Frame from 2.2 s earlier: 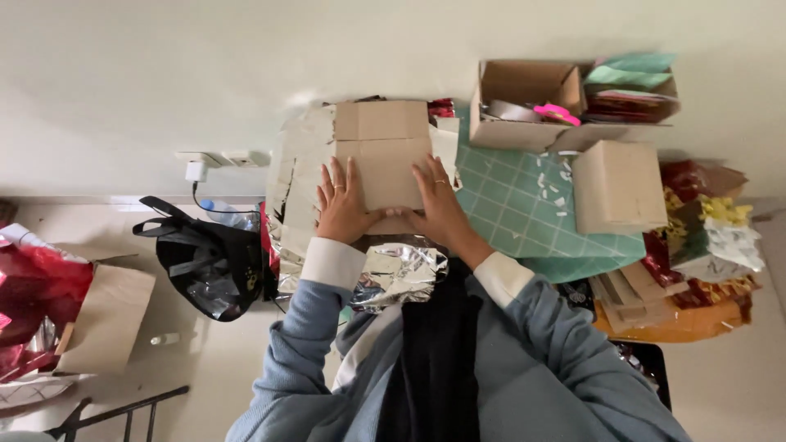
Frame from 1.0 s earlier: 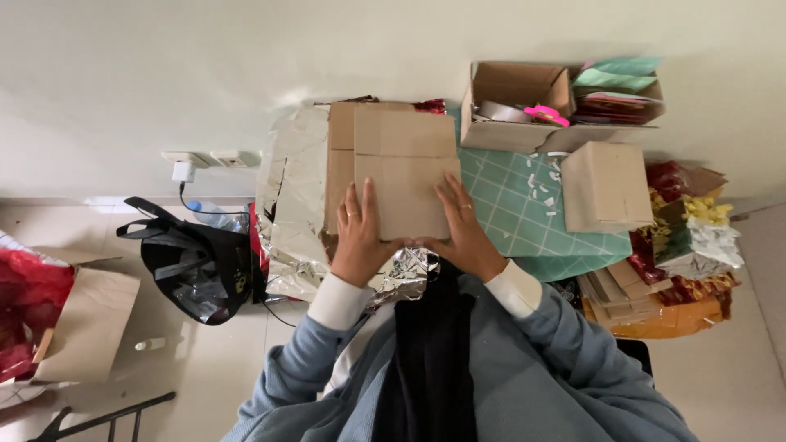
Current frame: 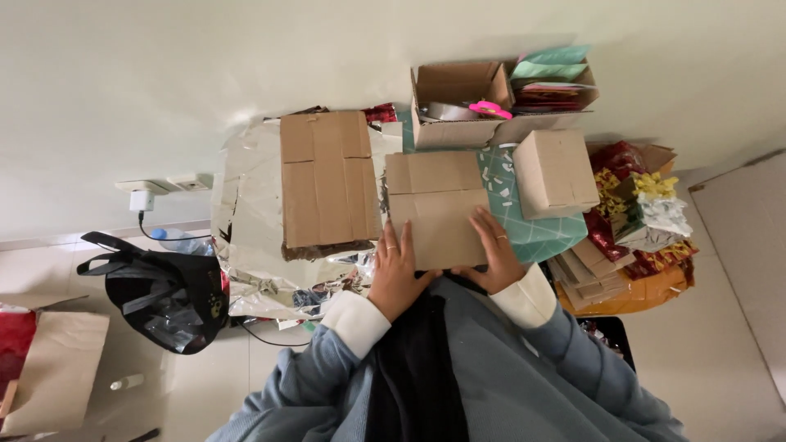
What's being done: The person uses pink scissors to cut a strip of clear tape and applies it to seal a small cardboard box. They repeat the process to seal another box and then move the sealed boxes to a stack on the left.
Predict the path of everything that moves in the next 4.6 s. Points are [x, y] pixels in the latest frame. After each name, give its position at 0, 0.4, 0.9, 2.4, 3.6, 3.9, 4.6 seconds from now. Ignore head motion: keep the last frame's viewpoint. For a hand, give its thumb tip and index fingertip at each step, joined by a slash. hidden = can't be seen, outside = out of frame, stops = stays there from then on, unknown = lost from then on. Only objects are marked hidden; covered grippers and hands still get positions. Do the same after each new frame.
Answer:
pale flattened cardboard box: [437, 210] [456, 202] [455, 203] [453, 201] hidden hidden hidden
brown flattened cardboard box: [328, 178] [328, 178] [328, 178] [319, 182] [460, 213] [461, 209] [455, 196]
left hand: [441, 278]/[406, 222] [447, 264]/[422, 212] [436, 266]/[415, 214] [337, 255]/[291, 191] [456, 292]/[429, 223] [457, 288]/[434, 229] [448, 279]/[430, 231]
right hand: [450, 271]/[469, 216] [464, 260]/[483, 209] [453, 252]/[468, 200] [337, 257]/[347, 190] [459, 290]/[480, 226] [465, 289]/[479, 223] [405, 252]/[407, 212]

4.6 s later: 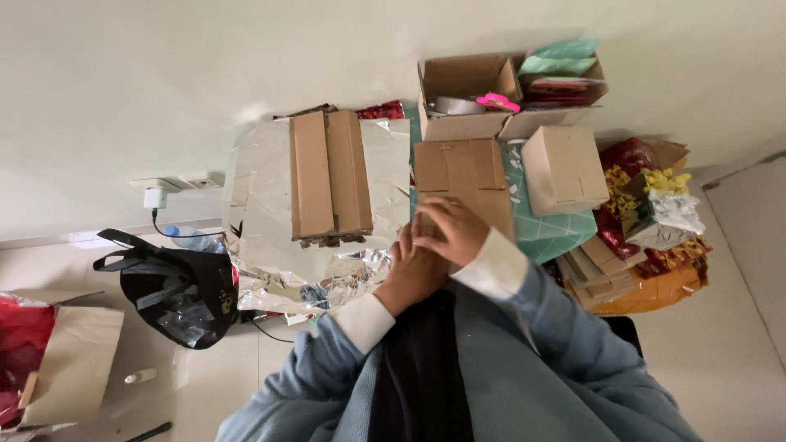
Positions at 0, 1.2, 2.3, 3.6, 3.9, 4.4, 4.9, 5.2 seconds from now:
brown flattened cardboard box: [463, 190] [501, 200] stops
folded cardboard with two long flaps: [330, 174] [323, 174] [399, 205] [458, 200] stops
left hand: [456, 275]/[438, 227] [340, 240]/[304, 187] [411, 287]/[386, 229] [448, 272]/[441, 224] [393, 260]/[377, 196] [342, 254]/[299, 192] [333, 240]/[300, 192] [330, 242]/[304, 194]
right hand: [413, 247]/[415, 208] [344, 234]/[337, 194] [421, 279]/[418, 234] [444, 247]/[427, 213] [390, 225]/[387, 191] [335, 240]/[342, 189] [344, 236]/[340, 190] [347, 234]/[342, 197]

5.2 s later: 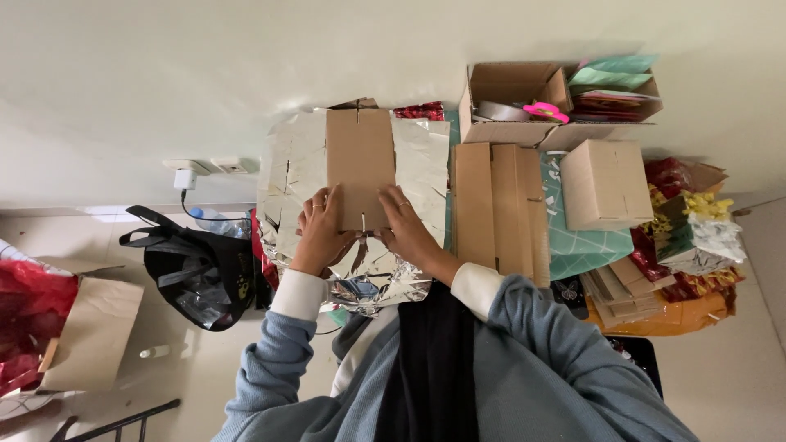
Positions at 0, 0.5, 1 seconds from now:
narrow cardboard piece with end slits: [361, 169] [393, 177] [412, 180]
left hand: [360, 237]/[337, 187] [387, 257]/[369, 198] [407, 255]/[382, 190]
right hand: [378, 230]/[376, 193] [415, 248]/[413, 207] [426, 248]/[434, 197]

